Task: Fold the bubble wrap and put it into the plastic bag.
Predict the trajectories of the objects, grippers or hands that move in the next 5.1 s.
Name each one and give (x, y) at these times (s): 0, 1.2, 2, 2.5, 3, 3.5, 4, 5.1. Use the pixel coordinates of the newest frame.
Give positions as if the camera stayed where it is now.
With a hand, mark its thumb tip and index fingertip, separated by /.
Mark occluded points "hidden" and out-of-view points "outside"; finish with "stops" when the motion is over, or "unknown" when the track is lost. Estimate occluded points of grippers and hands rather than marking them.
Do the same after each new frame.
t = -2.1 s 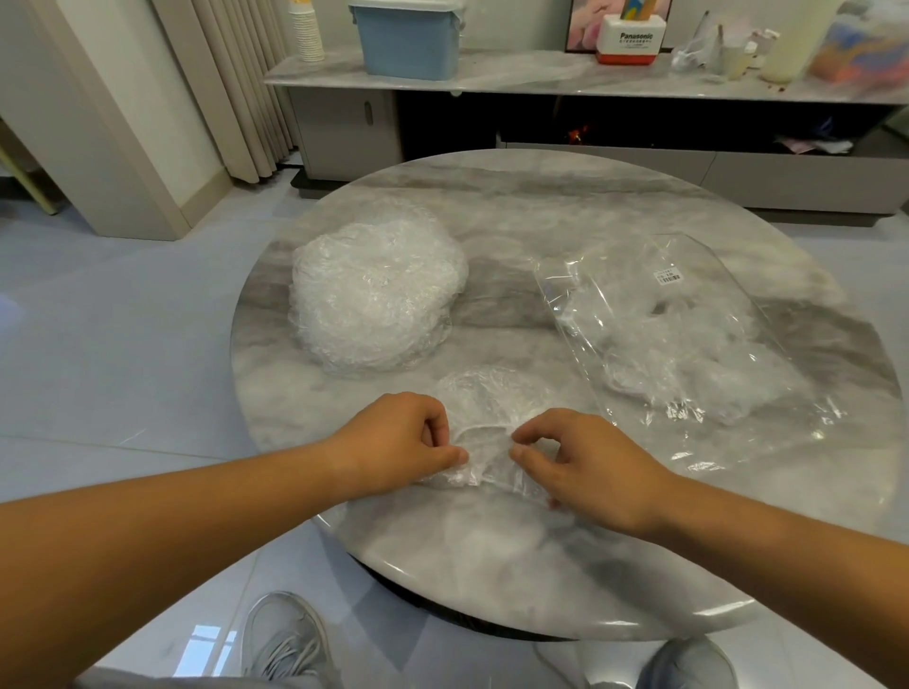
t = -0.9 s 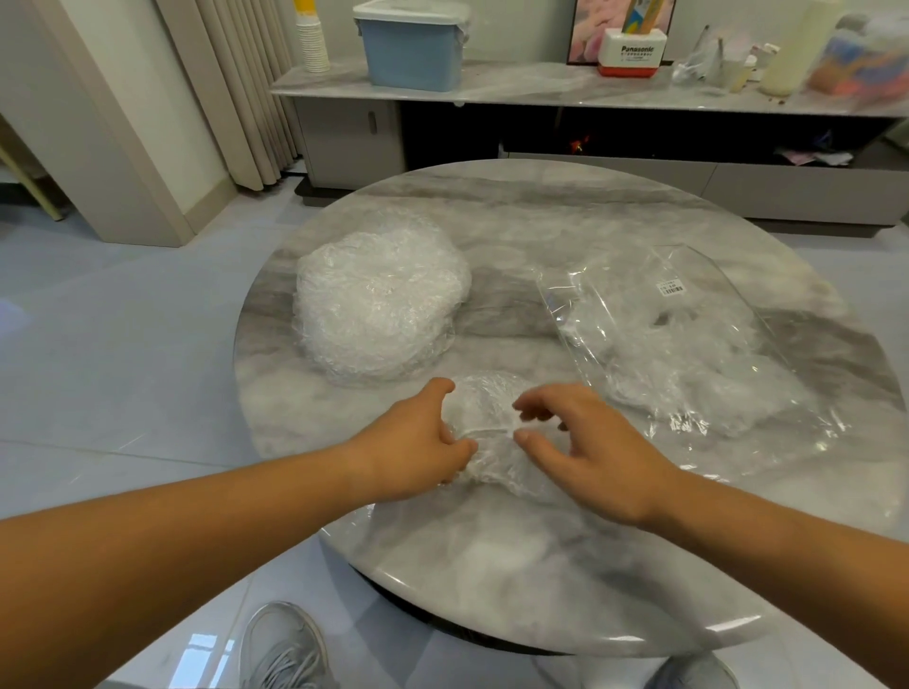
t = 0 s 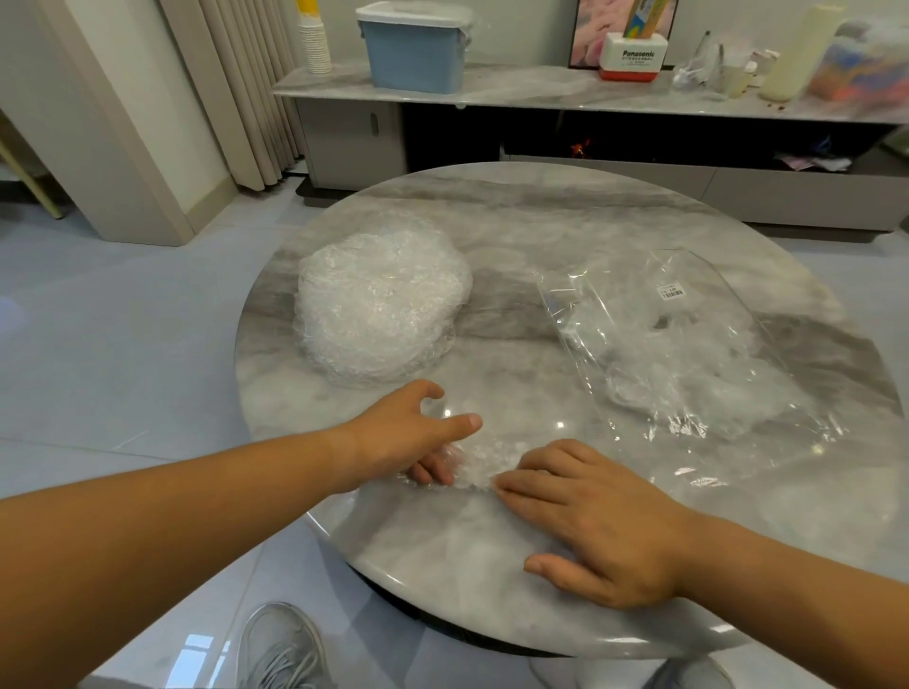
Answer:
clear bubble wrap piece: (486, 462) (460, 464) (505, 456) (491, 466) (486, 499) (504, 491) (506, 452) (502, 452)
left hand: (482, 420)/(446, 393) (460, 437)/(418, 428) (484, 391)/(490, 435) (486, 419)/(473, 416) (500, 483)/(484, 457) (507, 468)/(490, 461) (498, 438)/(481, 435) (490, 435)/(497, 436)
right hand: (524, 551)/(505, 492) (503, 532)/(477, 482) (523, 514)/(504, 463) (522, 529)/(512, 503) (535, 544)/(515, 518) (520, 420)/(537, 392) (550, 408)/(540, 388) (547, 472)/(516, 432)

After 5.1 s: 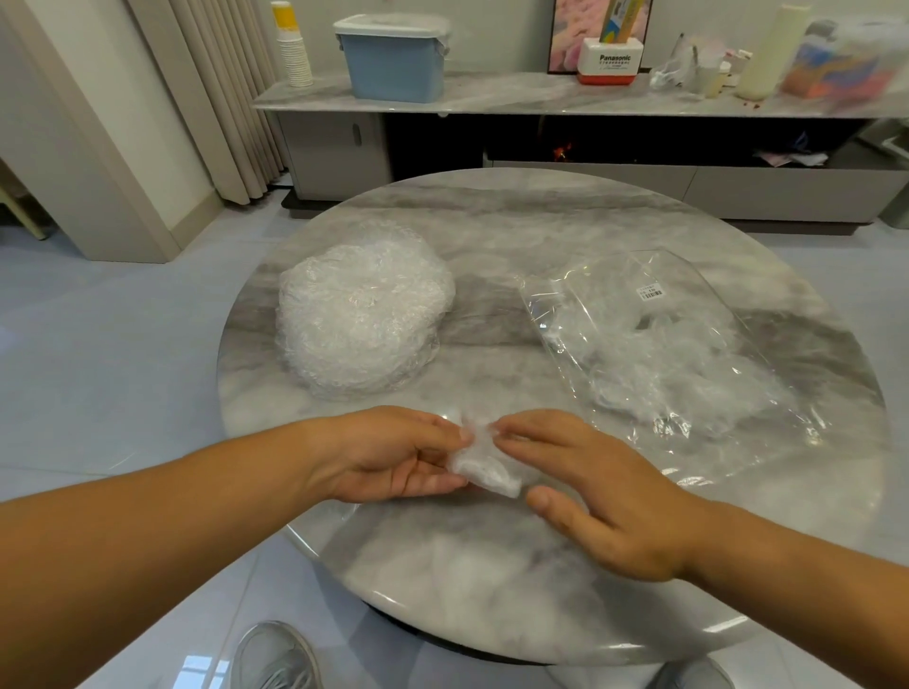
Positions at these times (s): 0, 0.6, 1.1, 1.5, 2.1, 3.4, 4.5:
clear bubble wrap piece: (484, 460) (478, 495) (511, 470) (583, 450) (800, 453) (735, 374) (735, 374)
left hand: (472, 444)/(480, 444) (470, 471)/(463, 448) (511, 425)/(498, 413) (570, 447)/(556, 420) (753, 490)/(723, 470) (749, 543)/(734, 439) (538, 371)/(513, 349)
right hand: (526, 480)/(497, 439) (508, 469)/(495, 462) (511, 415)/(504, 456) (616, 393)/(581, 424) (858, 375)/(785, 437) (854, 368)/(744, 392) (621, 380)/(614, 410)

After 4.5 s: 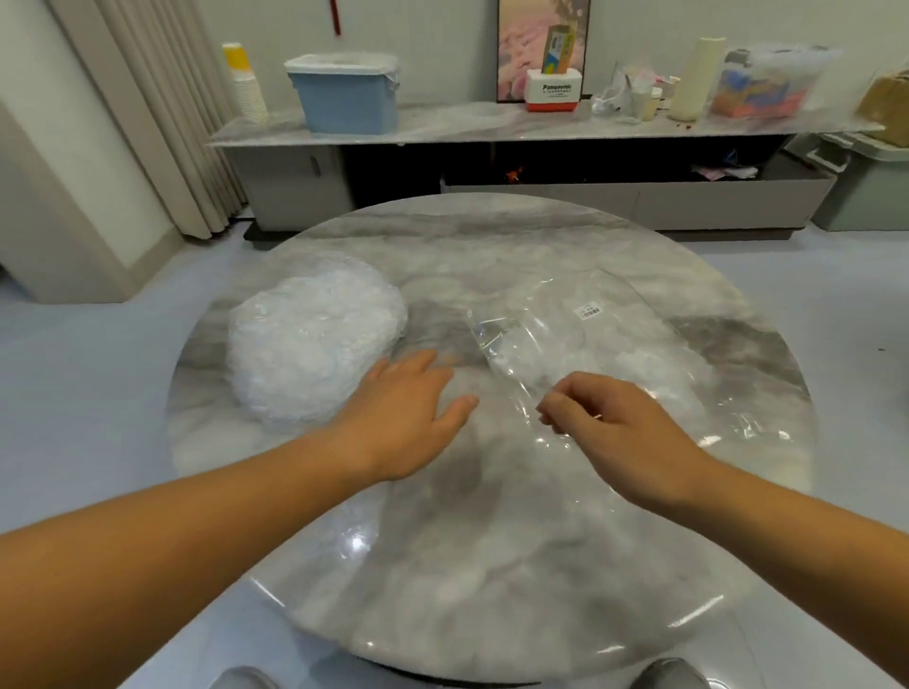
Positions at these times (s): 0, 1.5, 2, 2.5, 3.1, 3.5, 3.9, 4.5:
clear bubble wrap piece: hidden hidden (381, 356) (436, 480) (439, 472) (424, 473) (434, 458) (429, 465)
left hand: (475, 391)/(456, 371) (343, 372)/(326, 361) (398, 449)/(388, 398) (407, 522)/(420, 485) (410, 493)/(424, 446) (408, 467)/(411, 427) (398, 550)/(407, 505) (412, 514)/(411, 516)
right hand: (548, 396)/(545, 425) (451, 423)/(447, 440) (457, 393)/(447, 396) (475, 538)/(469, 517) (455, 584)/(442, 557) (469, 554)/(464, 553) (456, 532)/(454, 520) (431, 563)/(440, 516)

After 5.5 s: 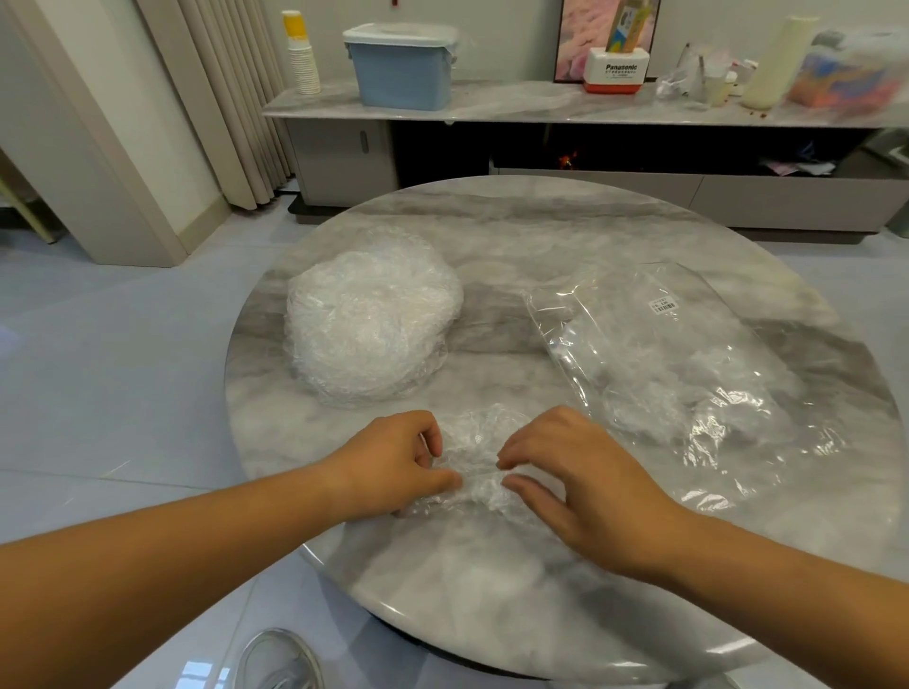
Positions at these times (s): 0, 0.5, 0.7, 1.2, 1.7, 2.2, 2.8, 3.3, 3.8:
clear bubble wrap piece: (477, 459) (470, 467) (475, 465) (491, 485) (486, 482) (462, 488) (456, 497) (434, 489) (462, 490)
left hand: (463, 479)/(437, 457) (451, 470)/(414, 429) (458, 448)/(439, 407) (470, 456)/(445, 391) (474, 424)/(444, 396) (466, 455)/(439, 422) (451, 478)/(400, 458) (452, 472)/(426, 444) (471, 447)/(457, 451)
right hand: (504, 478)/(499, 466) (509, 522)/(498, 505) (505, 520)/(494, 501) (486, 411)/(493, 416) (505, 463)/(489, 454) (521, 576)/(504, 526) (514, 562)/(501, 526) (476, 556)/(458, 514) (474, 562)/(453, 512)

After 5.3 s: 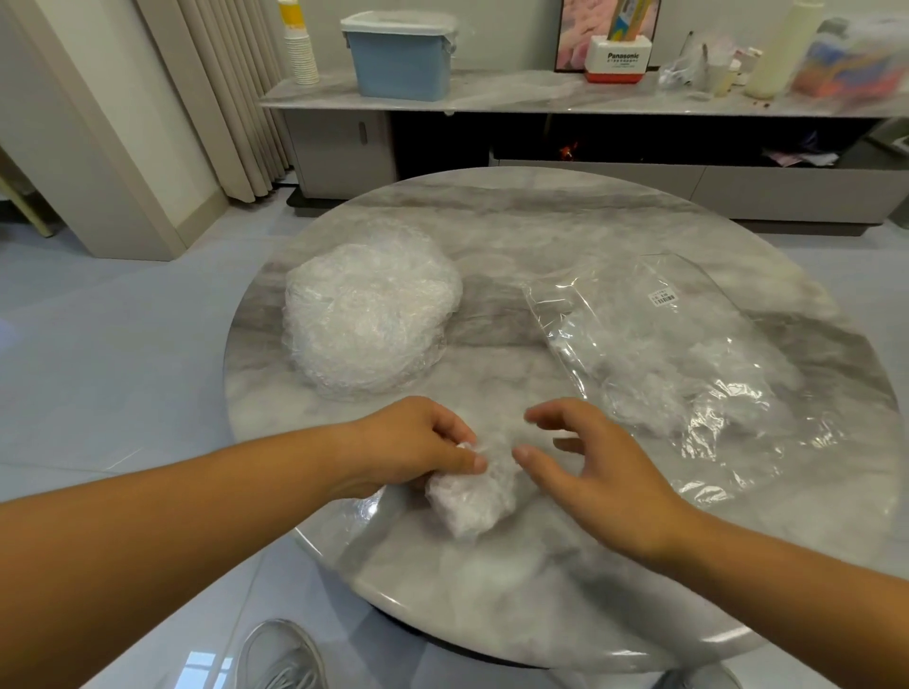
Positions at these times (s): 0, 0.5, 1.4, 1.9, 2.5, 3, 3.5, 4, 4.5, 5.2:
clear bubble wrap piece: (477, 490) (516, 482) (503, 462) (511, 447) (684, 445) (833, 459) (815, 475) (752, 418) (744, 412) hidden
clear plastic bag with label: (677, 372) (677, 372) (677, 372) (677, 372) (677, 372) (679, 368) (683, 375) (651, 362) (666, 361) (659, 355)
left hand: (487, 471)/(475, 461) (512, 467)/(496, 455) (504, 407)/(516, 437) (496, 451)/(499, 410) (640, 440)/(630, 400) (758, 496)/(716, 464) (751, 543)/(721, 441) (734, 536)/(725, 452) (707, 510)/(702, 429) (394, 325)/(385, 320)
right hand: (510, 445)/(519, 417) (519, 436)/(525, 426) (520, 507)/(509, 486) (554, 389)/(518, 416) (757, 390)/(654, 433) (892, 380)/(792, 449) (875, 404)/(783, 482) (808, 363)/(709, 395) (831, 410)/(799, 433) (467, 354)/(482, 384)

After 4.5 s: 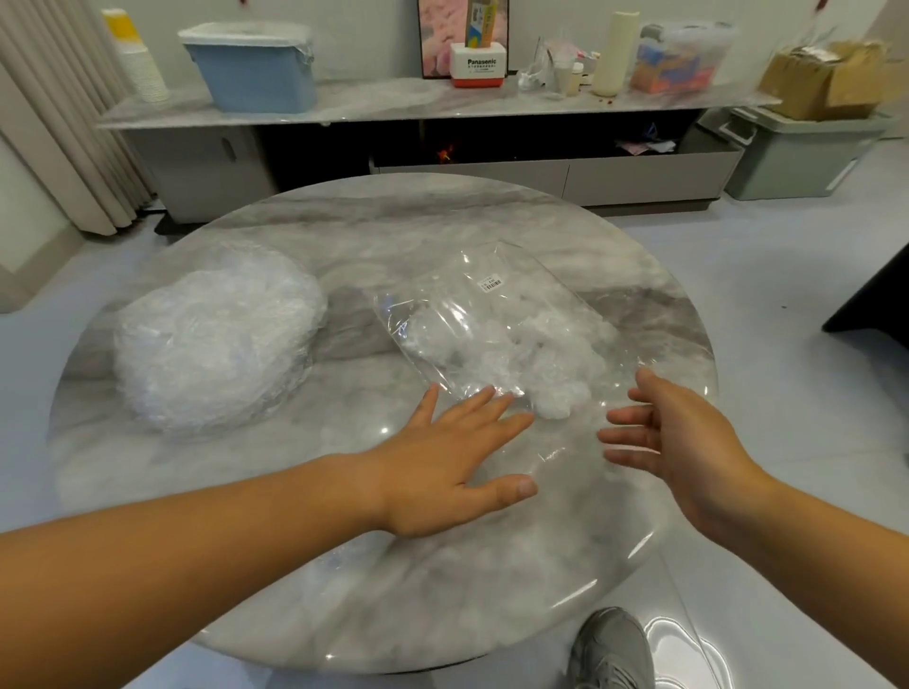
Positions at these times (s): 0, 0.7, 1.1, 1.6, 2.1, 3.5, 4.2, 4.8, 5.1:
clear bubble wrap piece: hidden hidden hidden (189, 357) (305, 466) (314, 473) (323, 461) (339, 474) (321, 494)
left hand: (529, 483)/(534, 407) (229, 354)/(232, 349) (232, 363)/(231, 357) (231, 396)/(231, 346) (305, 563)/(335, 488) (302, 481)/(292, 490) (315, 442)/(289, 389) (316, 469)/(286, 408) (310, 437)/(287, 405)
right hand: (634, 371)/(620, 395) (296, 374)/(328, 400) (286, 393)/(326, 413) (325, 377)/(330, 400) (356, 535)/(376, 544) (348, 471)/(339, 473) (330, 518)/(334, 509) (348, 401)/(355, 439) (315, 399)/(305, 433)

